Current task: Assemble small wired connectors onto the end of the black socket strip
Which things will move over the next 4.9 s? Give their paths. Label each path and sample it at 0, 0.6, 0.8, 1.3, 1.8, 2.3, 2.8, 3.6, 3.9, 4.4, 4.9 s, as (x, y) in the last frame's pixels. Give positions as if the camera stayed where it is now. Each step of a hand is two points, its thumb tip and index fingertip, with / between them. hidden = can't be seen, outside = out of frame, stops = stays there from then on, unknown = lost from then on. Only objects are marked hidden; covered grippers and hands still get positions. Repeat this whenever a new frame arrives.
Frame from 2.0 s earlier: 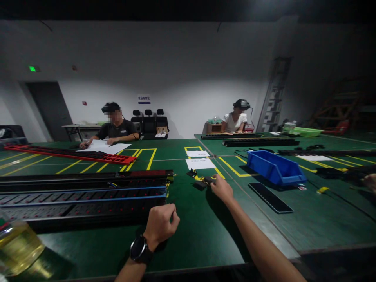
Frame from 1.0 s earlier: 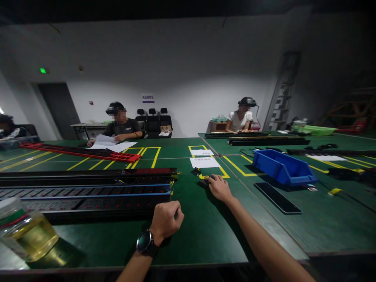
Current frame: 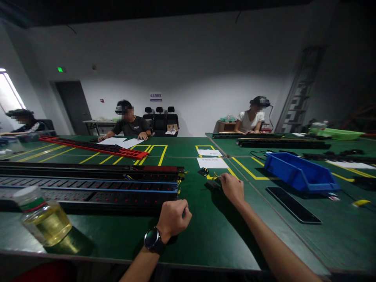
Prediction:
short yellow-green wire: hidden (215, 177) (216, 175) (215, 176) (216, 177) (215, 178) (212, 179) (215, 182) (207, 180) (194, 176) (184, 173)

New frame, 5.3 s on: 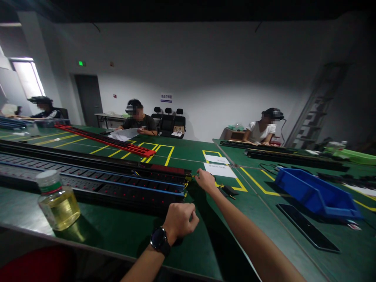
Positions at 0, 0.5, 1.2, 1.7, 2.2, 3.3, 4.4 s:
short yellow-green wire: hidden hidden hidden hidden (229, 186) hidden (194, 194)
left hand: (191, 213)/(192, 217) (192, 213)/(192, 218) (192, 209)/(192, 216) (192, 209)/(192, 215) (192, 209)/(192, 216) (192, 211)/(192, 217) (186, 190)/(187, 192)
right hand: (197, 177)/(196, 174) (204, 181)/(202, 177) (244, 186)/(243, 183) (238, 186)/(237, 184) (233, 189)/(230, 189) (214, 195)/(213, 195) (196, 189)/(198, 191)

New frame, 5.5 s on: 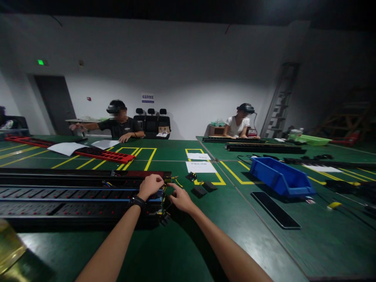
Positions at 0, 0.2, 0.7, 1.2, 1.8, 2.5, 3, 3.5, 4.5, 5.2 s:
flat black rectangular piece: (199, 191) (199, 191) (199, 191) (199, 191) (198, 190) (178, 189) (172, 190) (171, 190) (169, 191) hidden

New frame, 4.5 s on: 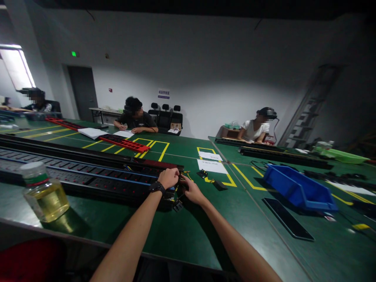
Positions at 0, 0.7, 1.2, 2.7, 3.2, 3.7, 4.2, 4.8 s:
short yellow-green wire: (209, 180) (207, 179) (208, 178) (187, 185) (178, 181) stops
left hand: (175, 176)/(178, 176) (174, 176)/(177, 176) (175, 175)/(177, 176) (184, 183)/(184, 183) (176, 174)/(178, 175) (173, 177)/(176, 179) (175, 181)/(178, 182) (173, 184)/(176, 184)
right hand: (184, 191)/(179, 174) (211, 181)/(210, 176) (212, 177)/(209, 175) (188, 178)/(189, 181) (195, 178)/(195, 180) (194, 178)/(194, 181) (193, 179)/(192, 182) (192, 180)/(191, 183)

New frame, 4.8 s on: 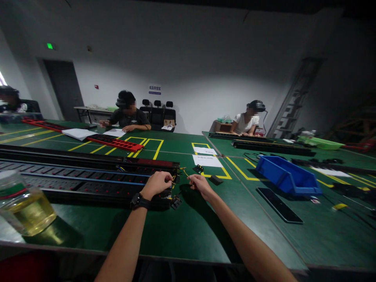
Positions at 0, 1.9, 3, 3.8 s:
flat black rectangular piece: (216, 180) hidden (177, 186) hidden

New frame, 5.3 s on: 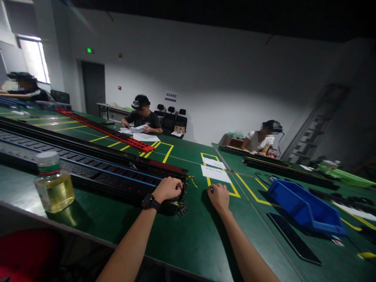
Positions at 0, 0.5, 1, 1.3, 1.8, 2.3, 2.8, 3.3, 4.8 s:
small black connector bunch: (210, 190) (203, 189) (204, 190) (206, 190) (204, 190) (204, 190) (203, 190) (205, 190) (196, 176)
right hand: (211, 188)/(210, 188) (204, 189)/(204, 189) (210, 189)/(207, 188) (212, 189)/(208, 187) (210, 189)/(206, 187) (211, 189)/(206, 187) (208, 189)/(205, 187) (209, 194)/(205, 192) (198, 177)/(199, 182)

